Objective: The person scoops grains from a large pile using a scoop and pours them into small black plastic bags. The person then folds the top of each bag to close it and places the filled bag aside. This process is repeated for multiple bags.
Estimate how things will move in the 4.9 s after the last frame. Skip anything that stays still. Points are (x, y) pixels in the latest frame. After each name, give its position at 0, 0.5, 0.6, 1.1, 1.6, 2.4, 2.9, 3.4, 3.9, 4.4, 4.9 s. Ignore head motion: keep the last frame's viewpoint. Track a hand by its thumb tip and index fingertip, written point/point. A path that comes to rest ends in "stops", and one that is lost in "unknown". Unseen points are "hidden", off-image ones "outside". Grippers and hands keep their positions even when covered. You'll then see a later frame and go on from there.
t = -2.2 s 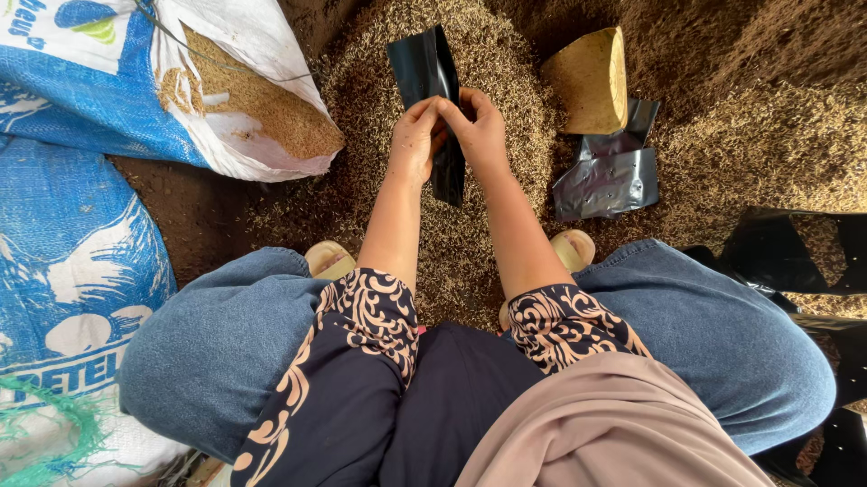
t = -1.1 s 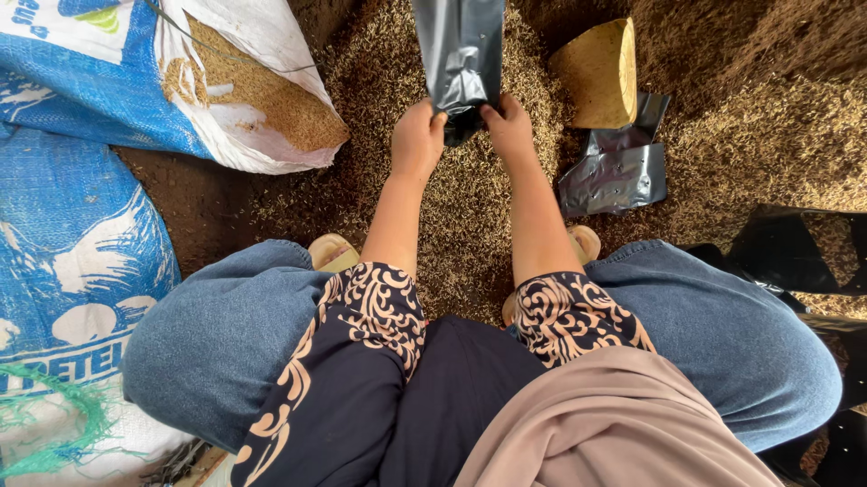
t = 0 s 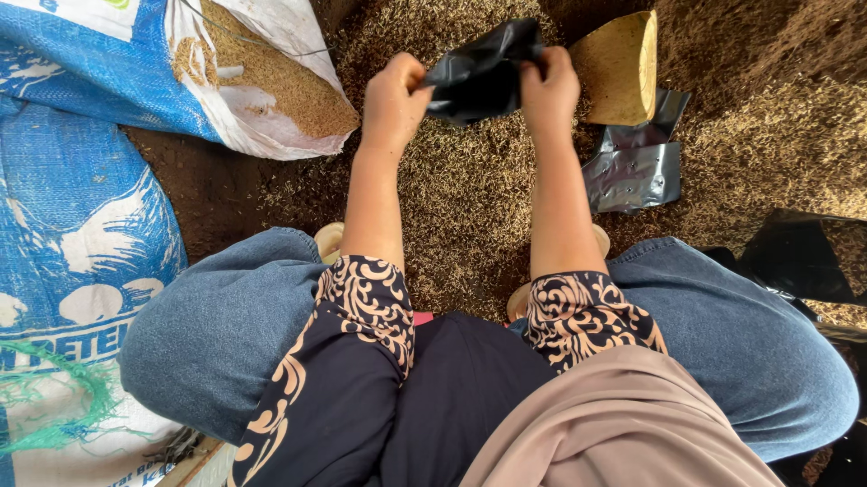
black plastic bag: (480, 76) (467, 104) (458, 114) (456, 110) (451, 108) (459, 115) (452, 122) (438, 115) (443, 96) (447, 88) (447, 88)
yellow plastic scoop: (618, 70) (618, 70) (618, 70) (618, 70) (618, 70) (618, 70) (618, 70) (618, 70) (618, 70) (625, 72) (634, 62)
left hand: (429, 84)/(426, 83) (447, 120)/(439, 72) (435, 102)/(433, 92) (410, 104)/(418, 92) (402, 114)/(397, 92) (428, 127)/(419, 124) (408, 130)/(398, 120) (404, 132)/(389, 113) (413, 94)/(403, 83) (371, 84)/(389, 84) (408, 152)/(375, 141)
right hand: (527, 61)/(529, 54) (509, 64)/(509, 53) (488, 59)/(515, 40) (495, 112)/(499, 83) (483, 119)/(498, 95) (485, 114)/(499, 92) (501, 132)/(506, 109) (453, 125)/(435, 116) (435, 135)/(422, 117) (650, 73)/(693, 61) (659, 73)/(690, 17)

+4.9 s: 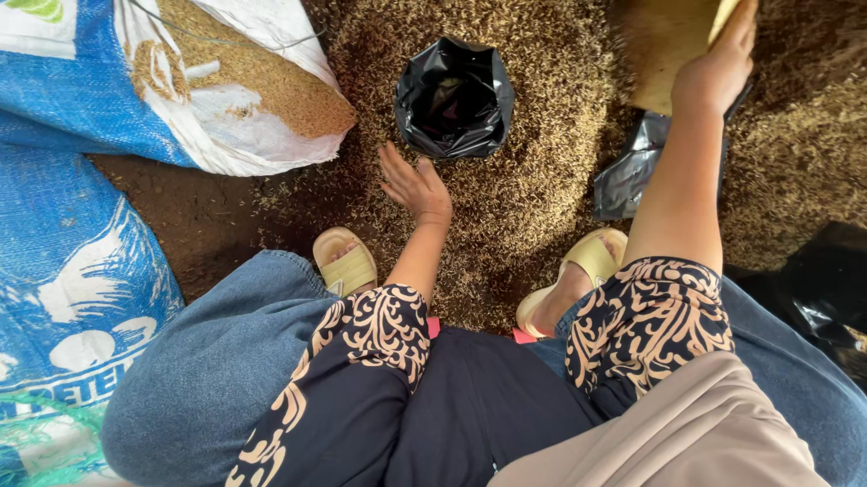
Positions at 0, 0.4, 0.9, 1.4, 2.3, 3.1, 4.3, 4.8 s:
black plastic bag: (454, 99) (454, 99) (454, 99) (454, 99) (454, 126) (487, 103) stops
yellow plastic scoop: (677, 47) (604, 108) (604, 126) (632, 87) (447, 44) (656, 58) (631, 8) (657, 14)
left hand: (421, 156)/(386, 142) (502, 154)/(459, 156) (597, 140)/(583, 110) (433, 70)/(380, 46) (405, 75)/(403, 74) (371, 80)/(404, 62) outside (478, 92)/(448, 46)
right hand: (706, 62)/outside (640, 119)/(643, 73) (616, 135)/(614, 139) (645, 98)/(649, 91) (510, 52)/outside (675, 57)/(731, 42) (640, 24)/(648, 14) (672, 3)/outside

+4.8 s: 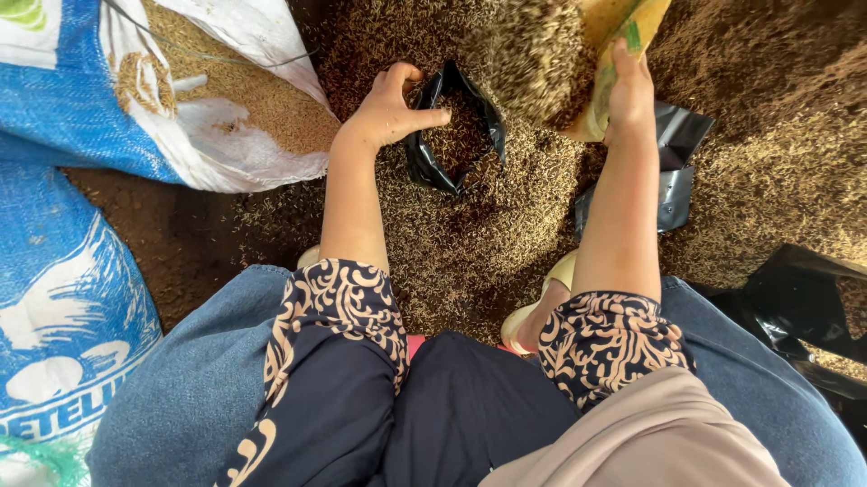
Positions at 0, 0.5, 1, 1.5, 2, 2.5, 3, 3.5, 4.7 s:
black plastic bag: (454, 130) (428, 142) (437, 136) (430, 123) (461, 113) (484, 113) (506, 126) (504, 148) (468, 126)
yellow plastic scoop: (607, 57) (436, 126) (540, 93) (523, 120) stops
left hand: (445, 120)/(415, 75) (392, 98)/(381, 80) (394, 92)/(380, 89) (405, 137)/(389, 144) (404, 126)/(404, 135) (458, 130)/(457, 140) (490, 160)/(486, 159) (443, 166)/(439, 143) (408, 150)/(409, 154)
right hand: (621, 43)/(620, 33) (468, 106)/(518, 57) (524, 103)/(597, 60) (472, 121)/(492, 130) (523, 83)/(528, 94) (482, 151)/(476, 148) (487, 135)/(481, 136) (502, 113)/(479, 124) (434, 153)/(426, 150)

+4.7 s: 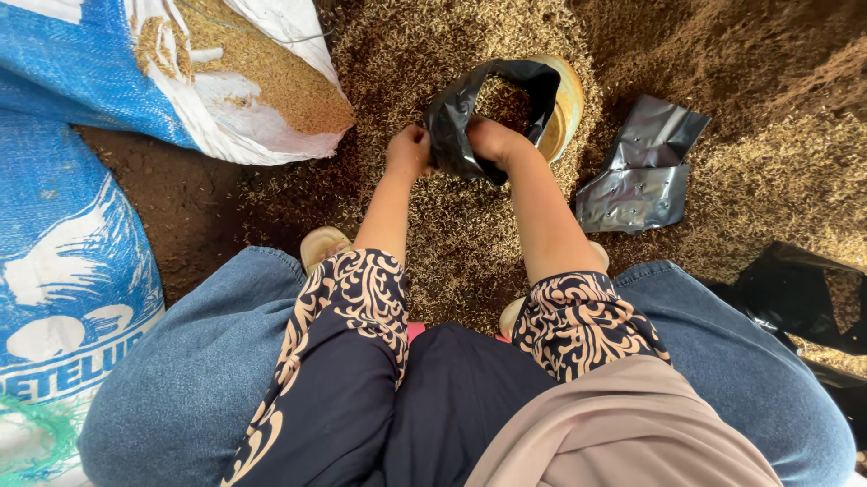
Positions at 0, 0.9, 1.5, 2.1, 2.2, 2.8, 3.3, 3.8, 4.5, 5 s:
black plastic bag: (490, 114) (500, 120) (504, 133) (517, 130) (511, 135) (493, 138) (519, 136) (510, 144) (532, 141) (503, 120)
left hand: (428, 134)/(429, 139) (452, 137)/(442, 145) (492, 100)/(483, 53) (462, 143)/(457, 139) (460, 163)/(460, 154) (479, 97)/(470, 98) (536, 182)/(526, 190) (480, 104)/(461, 120) (518, 126)/(502, 117) (467, 103)/(459, 97)
right hand: (456, 138)/(448, 135) (456, 139)/(448, 141) (533, 111)/(549, 103) (559, 96)/(556, 79) (552, 104)/(546, 81) (506, 133)/(488, 122) (495, 164)/(497, 155) (494, 148)/(510, 119) (507, 153)/(497, 143) (451, 138)/(456, 121)

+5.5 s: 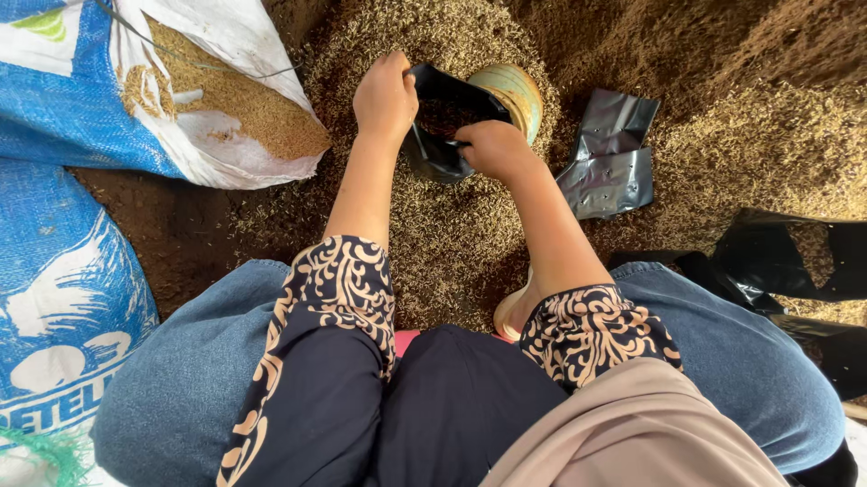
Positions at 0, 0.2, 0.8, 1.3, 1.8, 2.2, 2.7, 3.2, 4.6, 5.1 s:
black plastic bag: (451, 122) (436, 123) (433, 131) (442, 134) (442, 134) (442, 134) (433, 129) stops
yellow plastic scoop: (511, 99) (511, 99) (511, 99) (511, 99) (505, 88) (537, 67) (568, 85) (532, 106) (513, 43) (525, 117)
left hand: (408, 76)/(404, 78) (418, 66)/(412, 63) (383, 114)/(374, 62) (419, 79)/(428, 36) (370, 91)/(367, 92) (368, 86)/(371, 83) (404, 86)/(388, 70) (405, 86)/(390, 72) (404, 140)/(402, 153) (406, 133)/(396, 146)
right hand: (467, 152)/(457, 143) (429, 166)/(427, 160) (481, 114)/(480, 103) (318, 128)/(303, 108) (515, 91)/(519, 73) (514, 119)/(531, 76) (591, 107)/(605, 56) (551, 106)/(542, 113) (544, 54)/outside (540, 128)/(560, 105)

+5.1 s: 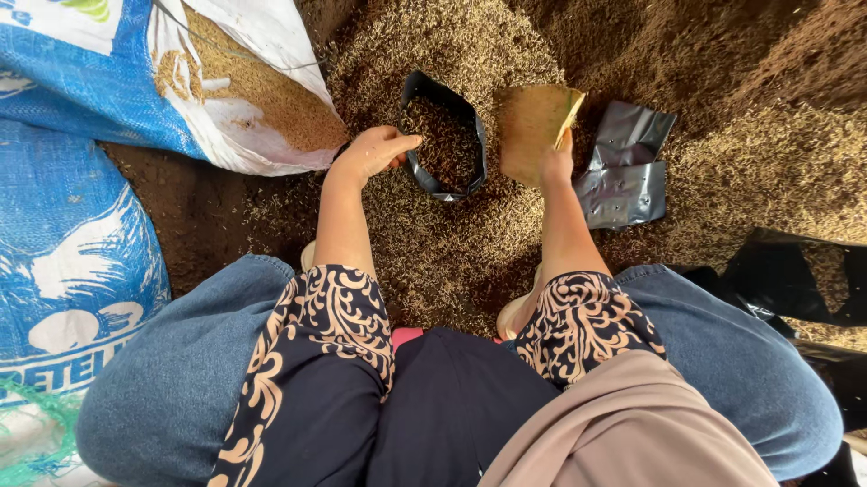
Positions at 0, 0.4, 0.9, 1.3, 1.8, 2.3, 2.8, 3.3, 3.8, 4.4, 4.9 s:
black plastic bag: (443, 137) (440, 135) (441, 147) (438, 135) (434, 128) (438, 117) (447, 128) (461, 148) (463, 145) (452, 131) (446, 128)
yellow plastic scoop: (538, 131) (558, 90) (445, 74) (569, 61) (485, 135) (503, 164) stops
left hand: (419, 139)/(407, 151) (412, 143)/(411, 150) (410, 128)/(411, 139) (413, 132)/(414, 141) (419, 140)/(414, 151) (392, 118)/(393, 129) (406, 154)/(398, 169) (439, 132)/(392, 116) (439, 145)/(440, 144) (447, 203)/(440, 211) (452, 195)/(444, 204)
right hand: (551, 143)/(572, 122) (568, 115)/(575, 91) (512, 109)/(506, 27) (578, 91)/(624, 55) (457, 121)/(484, 98) (501, 103)/(502, 103) (508, 141)/(504, 129) (498, 134)/(521, 121) (483, 98)/(502, 87) (466, 133)/(478, 126) (463, 128)/(471, 125)

